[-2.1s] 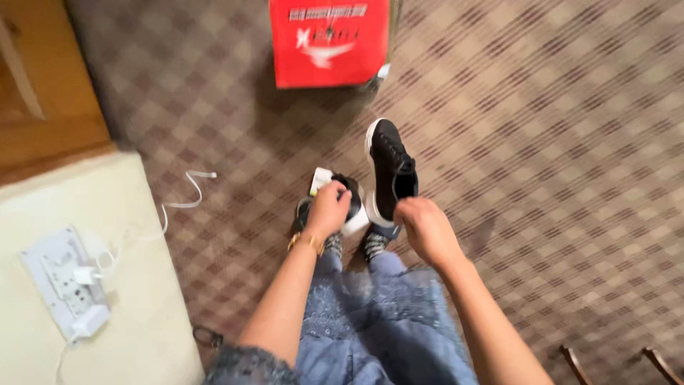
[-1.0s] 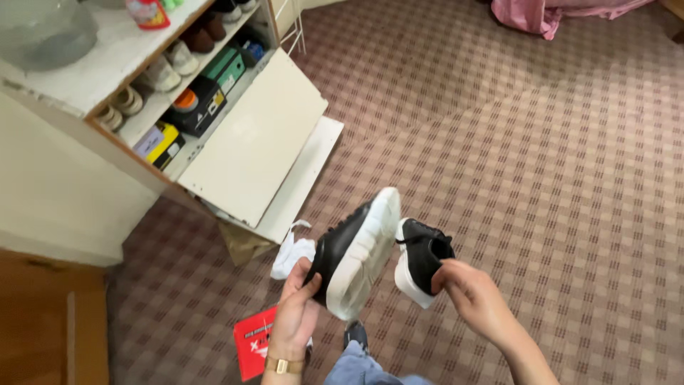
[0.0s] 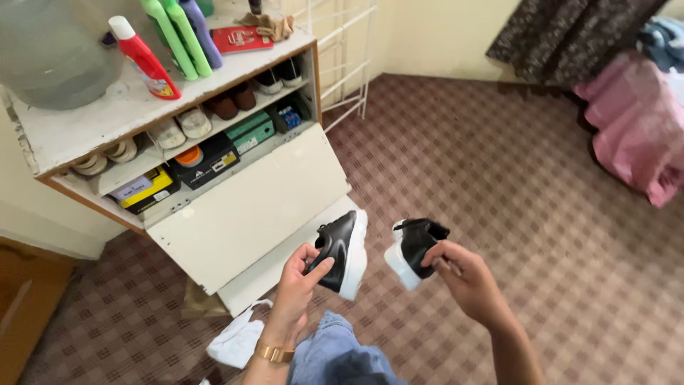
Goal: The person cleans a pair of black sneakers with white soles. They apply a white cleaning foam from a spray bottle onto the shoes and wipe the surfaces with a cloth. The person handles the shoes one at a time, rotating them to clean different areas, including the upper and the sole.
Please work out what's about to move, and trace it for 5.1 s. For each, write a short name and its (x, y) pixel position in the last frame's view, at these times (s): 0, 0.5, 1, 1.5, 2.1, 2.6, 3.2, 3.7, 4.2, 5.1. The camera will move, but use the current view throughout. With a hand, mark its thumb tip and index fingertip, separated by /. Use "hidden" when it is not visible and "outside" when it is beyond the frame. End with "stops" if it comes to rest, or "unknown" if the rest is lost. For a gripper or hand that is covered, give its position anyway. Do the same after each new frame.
black sneaker with white sole: (342, 252) (325, 173) (327, 125) (344, 89) (326, 85) (309, 73) (309, 50) (309, 45) (304, 52) (351, 158)
black sneaker with white sole: (416, 249) (394, 174) (366, 109) (306, 56) (298, 50) stops
black foam spray can: (255, 5) (255, 5) (255, 5) (255, 5) (255, 5) (255, 5) outside outside outside (366, 64)
black spray can cap: hidden outside outside outside outside outside outside outside outside (297, 15)
left hand: (332, 259)/(322, 264) (328, 183)/(318, 187) (335, 135)/(329, 141) (360, 98)/(354, 103) (353, 99)/(352, 88) (309, 96)/(308, 97) (312, 62)/(308, 66) (312, 55)/(310, 61) (313, 60)/(302, 65) (355, 158)/(366, 160)
right hand: (432, 262)/(427, 264) (418, 175)/(420, 177) (403, 96)/(404, 93) (330, 56)/(328, 59) (314, 69)/(310, 73) (311, 54)/(305, 49) (308, 3)/outside outside outside (362, 97)/(320, 97)

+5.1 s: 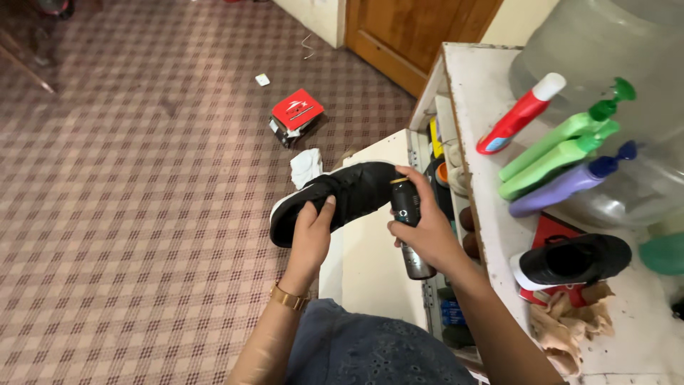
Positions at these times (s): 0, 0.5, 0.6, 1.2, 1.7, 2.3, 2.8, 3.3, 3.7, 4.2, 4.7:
black sneaker with white sole: (338, 199) (321, 206) (321, 207) (321, 209) (325, 206) (338, 204) (375, 200) (401, 202) (447, 220) (477, 241) (478, 240)
black foam spray can: (410, 227) (396, 223) (396, 222) (399, 216) (407, 201) (419, 212) (455, 223) (504, 215) outside outside (681, 314)
left hand: (333, 200)/(331, 217) (317, 200)/(321, 209) (318, 201)/(324, 208) (322, 200)/(328, 204) (323, 200)/(328, 209) (324, 196)/(330, 203) (358, 191)/(367, 196) (381, 190)/(388, 196) (432, 207)/(443, 210) (459, 222)/(461, 227) (460, 219)/(466, 224)
right hand: (389, 227)/(398, 167) (379, 226)/(374, 174) (379, 225)/(373, 173) (383, 219)/(373, 165) (390, 206)/(372, 156) (402, 216)/(390, 164) (434, 225)/(431, 168) (487, 210)/(527, 161) (669, 259)/outside (661, 312)/outside (550, 339)/(588, 317)

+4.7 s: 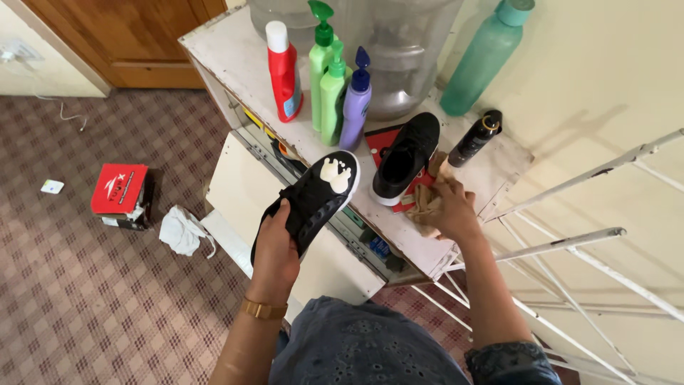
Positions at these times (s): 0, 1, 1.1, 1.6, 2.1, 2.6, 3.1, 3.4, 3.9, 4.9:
black sneaker with white sole: (311, 203) (265, 238) (261, 239) (251, 245) (239, 247) (215, 249) (176, 260) (142, 277) (131, 257) (130, 293)
beige cloth: (427, 203) (248, 229) (258, 217) (227, 239) (228, 218) (188, 239) (123, 254) (76, 278) (78, 250) outside
left hand: (282, 200)/(294, 198) (253, 226)/(262, 246) (252, 227)/(260, 253) (245, 228)/(263, 239) (241, 229)/(258, 242) (208, 237)/(232, 238) (150, 259)/(177, 256) (115, 277)/(146, 266) (57, 317)/(96, 275) (127, 293)/(165, 273)
right hand: (423, 222)/(434, 184) (302, 209)/(290, 184) (307, 193)/(301, 175) (298, 215)/(279, 197) (294, 191)/(278, 180) (274, 210)/(250, 194) (224, 225)/(201, 211) (205, 243)/(184, 240) (174, 174)/(198, 134) (120, 254)/(95, 253)

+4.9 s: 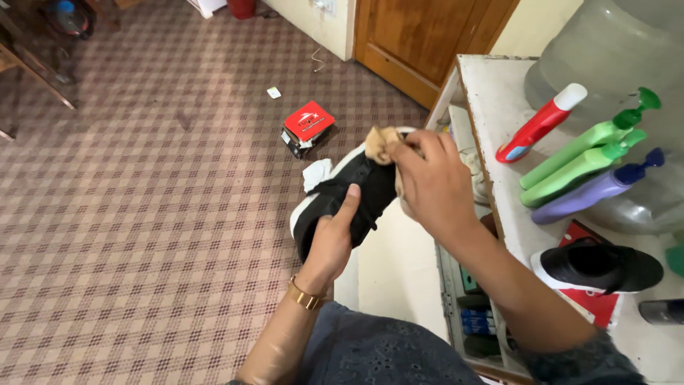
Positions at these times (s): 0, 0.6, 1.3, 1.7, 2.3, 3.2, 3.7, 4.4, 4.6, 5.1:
black sneaker with white sole: (351, 192) (344, 192) (341, 188) (339, 155) (345, 154) (349, 172) (346, 179) (367, 194) (361, 201) (350, 201)
beige cloth: (385, 148) (339, 206) (423, 165) (410, 183) (437, 148) (366, 139) (365, 151) (399, 141) (408, 152) (375, 153)
left hand: (356, 191)/(374, 198) (370, 226)/(374, 202) (352, 212)/(357, 188) (336, 180)/(333, 159) (328, 153)/(326, 127) (344, 138)/(360, 125) (339, 140)/(357, 128) (349, 164)/(361, 152) (361, 172)/(370, 162) (344, 172)/(349, 170)
right hand: (396, 165)/(387, 153) (372, 204)/(355, 196) (426, 136)/(421, 125) (396, 174)/(412, 145) (451, 150)/(446, 130) (385, 131)/(383, 96) (376, 165)/(379, 125) (410, 171)/(404, 109) (390, 178)/(403, 119) (389, 154)/(385, 151)

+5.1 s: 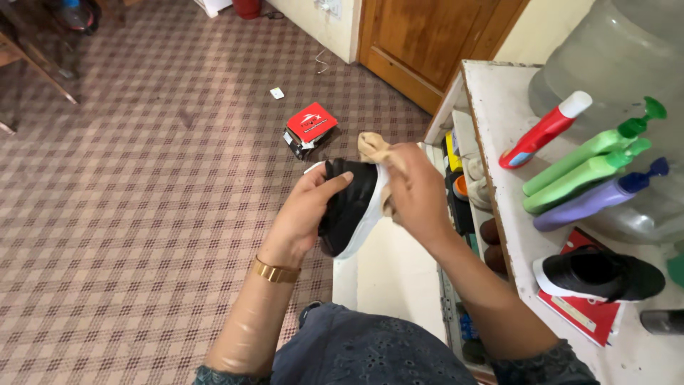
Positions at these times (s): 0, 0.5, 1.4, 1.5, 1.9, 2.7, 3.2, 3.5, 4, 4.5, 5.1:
black sneaker with white sole: (353, 205) (341, 199) (342, 190) (339, 192) (366, 192) (390, 188) (376, 171) (388, 168) (364, 198) (398, 197) (494, 233)
beige cloth: (379, 158) (402, 154) (364, 164) (344, 171) (405, 162) (424, 184) (477, 142) (367, 175) (399, 159) (476, 161) (607, 247)
left hand: (347, 176)/(353, 175) (331, 170)/(328, 179) (338, 201)/(303, 205) (334, 197)/(303, 204) (354, 221)/(313, 217) (369, 183)/(382, 192) (341, 173)/(358, 168) (355, 184)/(364, 186) (353, 173)/(366, 184) (356, 174)/(373, 179) (448, 211)/(455, 224)
right hand: (394, 160)/(390, 157) (434, 136)/(420, 129) (356, 166)/(364, 166) (352, 196)/(358, 191) (410, 143)/(406, 150) (429, 147)/(419, 138) (539, 122)/(504, 123) (379, 184)/(383, 178) (413, 149)/(418, 142) (495, 134)/(483, 141) (658, 246)/(679, 244)

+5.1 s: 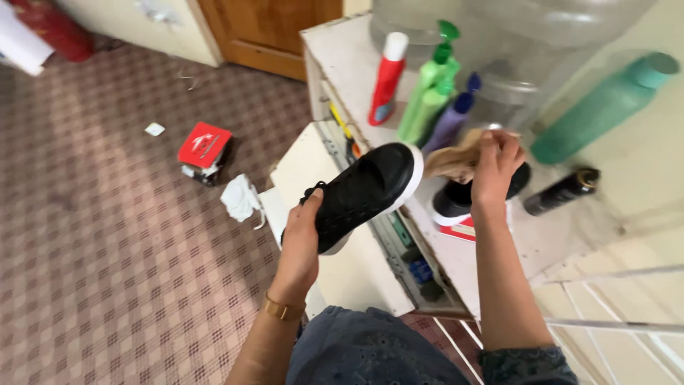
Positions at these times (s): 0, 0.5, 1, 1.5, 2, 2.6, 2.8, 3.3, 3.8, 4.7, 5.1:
black sneaker with white sole: (361, 195) (367, 192) (364, 190) (325, 200) (272, 214) (249, 216) (250, 216) (265, 213) (306, 208) (360, 215) (348, 220)
black foam spray can: (561, 191) (552, 180) (562, 147) (391, 236) (322, 238) (287, 202) (293, 190) (306, 178) (397, 176) (551, 190) (545, 191)
beige cloth: (457, 158) (443, 160) (443, 160) (443, 160) (443, 160) (443, 160) (443, 160) (443, 160) (443, 160) (443, 160) (427, 167)
left hand: (311, 196)/(327, 202) (328, 196)/(345, 193) (348, 215)/(349, 198) (310, 218)/(308, 199) (251, 225)/(251, 209) (223, 222)/(222, 210) (225, 222)/(224, 210) (239, 218)/(238, 207) (282, 210)/(282, 198) (339, 213)/(340, 200) (326, 221)/(326, 209)
right hand: (488, 140)/(502, 131) (522, 172)/(575, 178) (555, 149)/(605, 123) (379, 248)/(344, 195) (315, 251)/(269, 207) (278, 215)/(229, 160) (281, 202)/(242, 152) (286, 191)/(256, 134) (378, 178)/(390, 114) (528, 187)/(585, 186) (424, 163)/(454, 157)

